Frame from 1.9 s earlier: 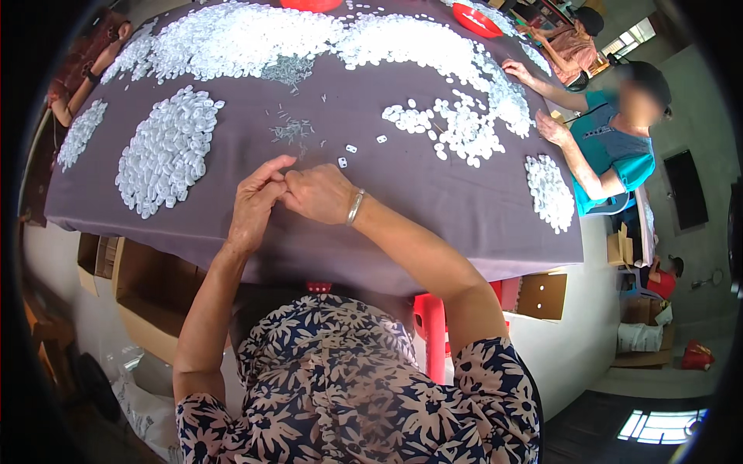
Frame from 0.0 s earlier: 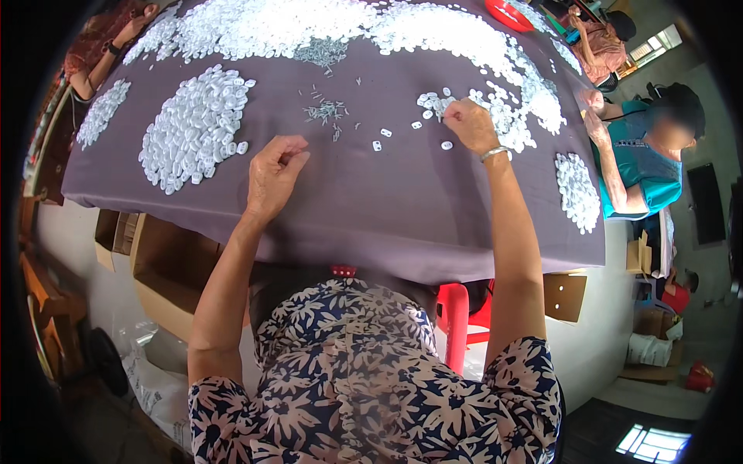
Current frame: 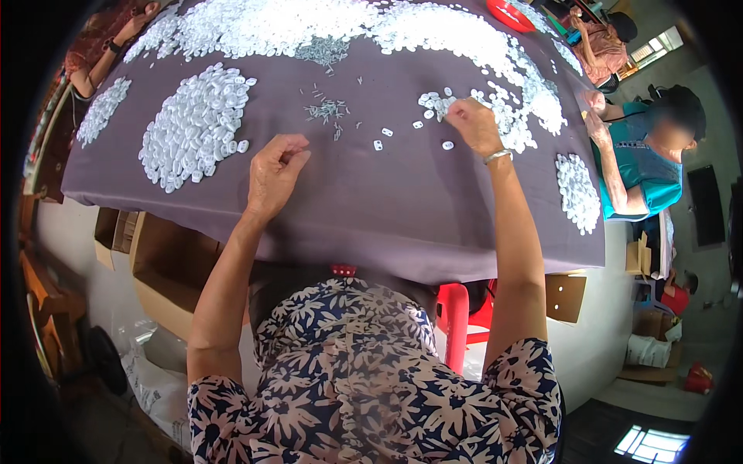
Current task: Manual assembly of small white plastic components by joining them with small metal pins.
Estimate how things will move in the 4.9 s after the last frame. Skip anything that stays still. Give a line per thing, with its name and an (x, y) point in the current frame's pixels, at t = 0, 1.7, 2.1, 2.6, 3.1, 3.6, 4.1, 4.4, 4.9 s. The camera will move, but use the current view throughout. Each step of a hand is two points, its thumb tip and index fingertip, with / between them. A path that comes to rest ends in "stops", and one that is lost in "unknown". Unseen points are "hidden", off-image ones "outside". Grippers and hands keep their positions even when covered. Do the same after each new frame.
white oval plastic shell: (448, 145) (448, 145) (448, 145) hidden hidden hidden (379, 161) stops
right hand: (448, 113)/(450, 109) (434, 121)/(431, 120) (447, 110)/(446, 105) (454, 137)/(456, 130) (432, 127)/(436, 120) (431, 138)/(434, 134) (382, 151)/(382, 150) (390, 141)/(389, 141) (378, 142)/(385, 138)

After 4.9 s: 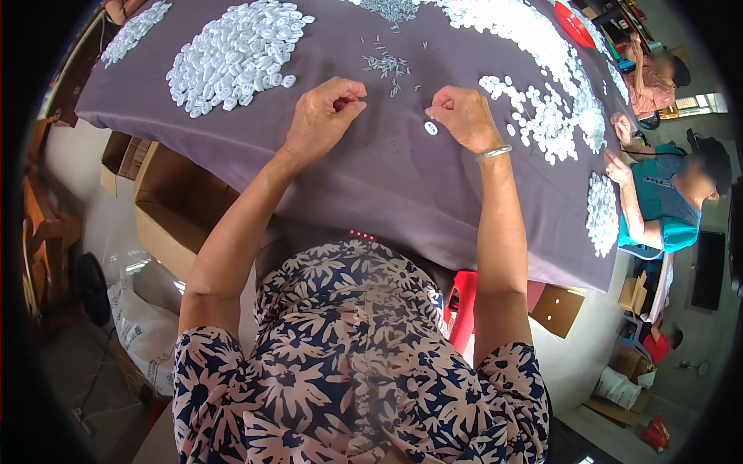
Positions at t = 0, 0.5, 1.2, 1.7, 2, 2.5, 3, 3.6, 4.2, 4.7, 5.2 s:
small white two-hole plastic piece: (430, 113) (431, 95) (414, 101) (408, 105) (405, 105) (406, 102) (405, 100) (396, 94) (361, 90) (368, 95) (370, 96)
left hand: (360, 105)/(362, 95) (360, 106)/(361, 97) (397, 108)/(396, 78) (403, 109)/(398, 79) (402, 107)/(397, 77) (404, 106)/(401, 79) (403, 104)/(406, 82) (392, 98)/(395, 74) (361, 95)/(357, 70) (364, 98)/(362, 75) (367, 99)/(366, 78)
right hand: (431, 110)/(438, 108) (432, 90)/(431, 91) (419, 95)/(415, 88) (417, 96)/(411, 92) (420, 100)/(416, 100) (413, 101)/(410, 103) (413, 100)/(408, 104) (442, 89)/(439, 91) (446, 98)/(445, 95) (421, 70)/(424, 69) (415, 72)/(420, 74)

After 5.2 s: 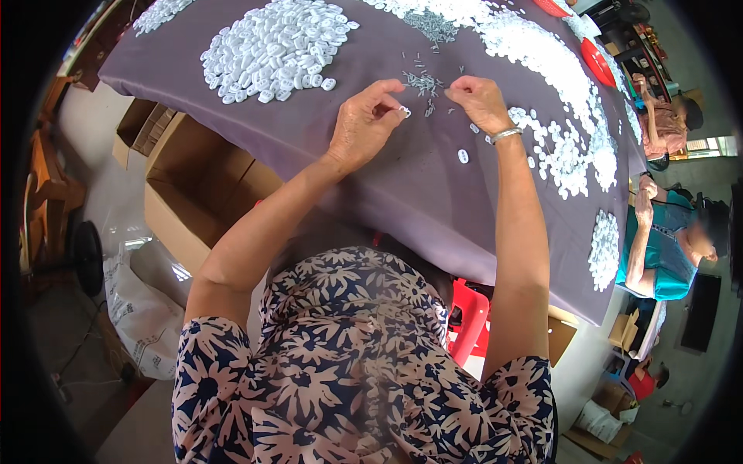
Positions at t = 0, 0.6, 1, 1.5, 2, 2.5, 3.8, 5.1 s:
left hand: (400, 113)/(402, 92) (401, 114)/(402, 94) (399, 111)/(399, 94) (398, 111)/(401, 93) (400, 112)/(402, 94) (403, 108)/(401, 82) (373, 85)/(372, 69) (401, 102)/(402, 78)
right hand: (446, 93)/(451, 95) (468, 87)/(468, 86) (453, 109)/(456, 106) (449, 109)/(454, 109) (462, 104)/(460, 101) (443, 103)/(444, 100) (413, 107)/(418, 103) (423, 124)/(424, 121)

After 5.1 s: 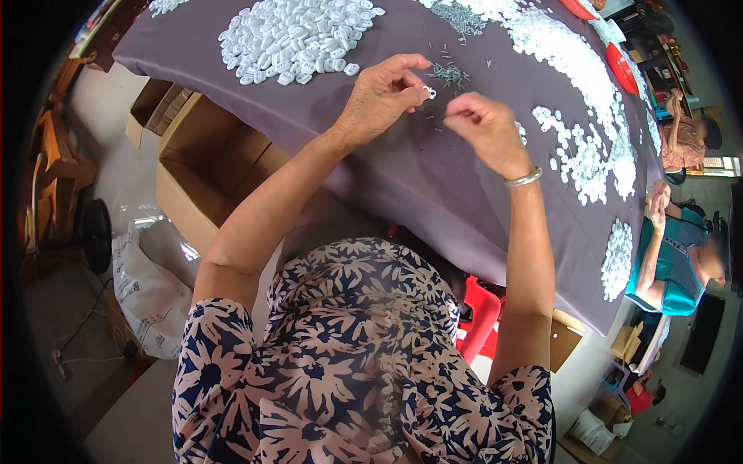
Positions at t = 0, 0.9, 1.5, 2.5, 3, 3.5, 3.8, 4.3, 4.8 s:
small white two-hole plastic piece: (430, 92) (443, 113) (445, 115) (443, 113) (439, 108) (443, 111) (439, 106) stops
small metal pin: hidden hidden (448, 112) (444, 112) (445, 111) (446, 110) (443, 102) stops
left hand: (428, 94)/(431, 69) (440, 114)/(441, 85) (442, 115)/(439, 86) (439, 112)/(432, 84) (438, 109)/(426, 84) (439, 110)/(430, 81) (434, 107)/(427, 81) (432, 106)/(429, 77) (431, 108)/(428, 109)
right hand: (449, 119)/(450, 115) (458, 99)/(457, 86) (453, 103)/(454, 91) (448, 104)/(451, 88) (448, 102)/(449, 86) (459, 95)/(446, 93) (449, 109)/(444, 108) (443, 108)/(438, 108) (520, 142)/(519, 141)

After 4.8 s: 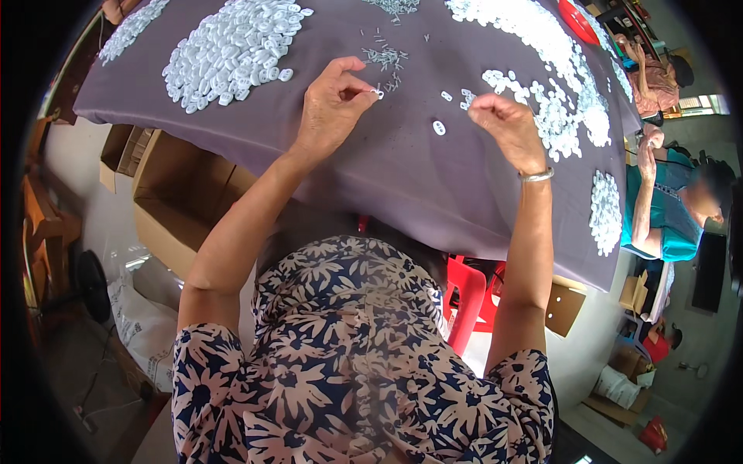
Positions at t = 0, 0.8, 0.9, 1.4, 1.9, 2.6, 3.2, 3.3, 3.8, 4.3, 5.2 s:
white oval plastic shell: (439, 128) (415, 88) (399, 76) (390, 83) (389, 84) (389, 84) (385, 90) (385, 91) (387, 91) (388, 95) (384, 111)
left hand: (372, 94)/(370, 95) (379, 99)/(378, 87) (380, 102)/(378, 78) (381, 102)/(376, 72) (380, 102)/(376, 70) (380, 101)/(377, 68) (378, 98)/(375, 67) (378, 97)/(372, 67) (375, 97)/(368, 65) (376, 96)/(378, 71) (375, 104)/(386, 75)
right hand: (473, 109)/(472, 108) (418, 94)/(420, 93) (404, 79)/(401, 78) (397, 78)/(393, 74) (395, 81)/(390, 77) (396, 80)/(392, 75) (394, 85)/(390, 82) (392, 87)/(389, 83) (384, 105)/(386, 89) (384, 104)/(389, 89) (375, 116)/(391, 107)

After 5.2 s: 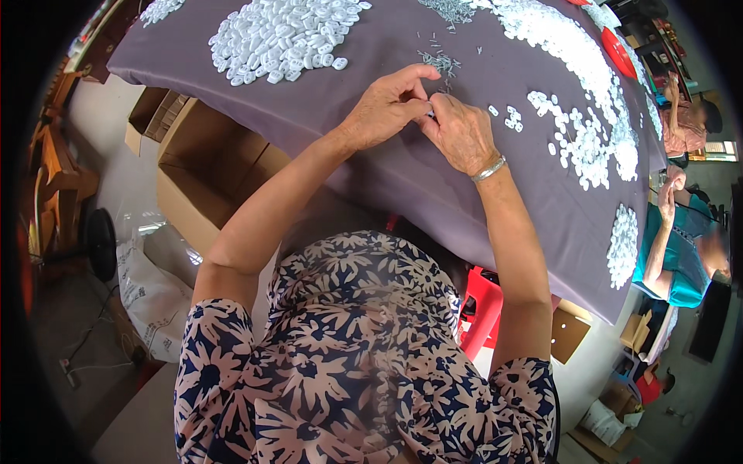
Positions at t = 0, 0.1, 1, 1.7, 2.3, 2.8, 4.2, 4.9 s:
small white two-hole plastic piece: hidden hidden hidden hidden hidden (520, 119) (431, 109) (415, 86)
left hand: (424, 105)/(438, 79) (424, 107)/(441, 80) (334, 18)/(332, 13) (412, 66)/(398, 109) (414, 76)/(403, 105) (416, 80)/(403, 106) (422, 110)/(435, 73) (411, 90)/(414, 65)
right hand: (421, 118)/(438, 112) (421, 118)/(439, 114) (444, 96)/(464, 110) (560, 85)/(550, 119) (519, 108)/(522, 106) (524, 121)/(525, 120) (439, 106)/(439, 110) (448, 93)/(447, 92)

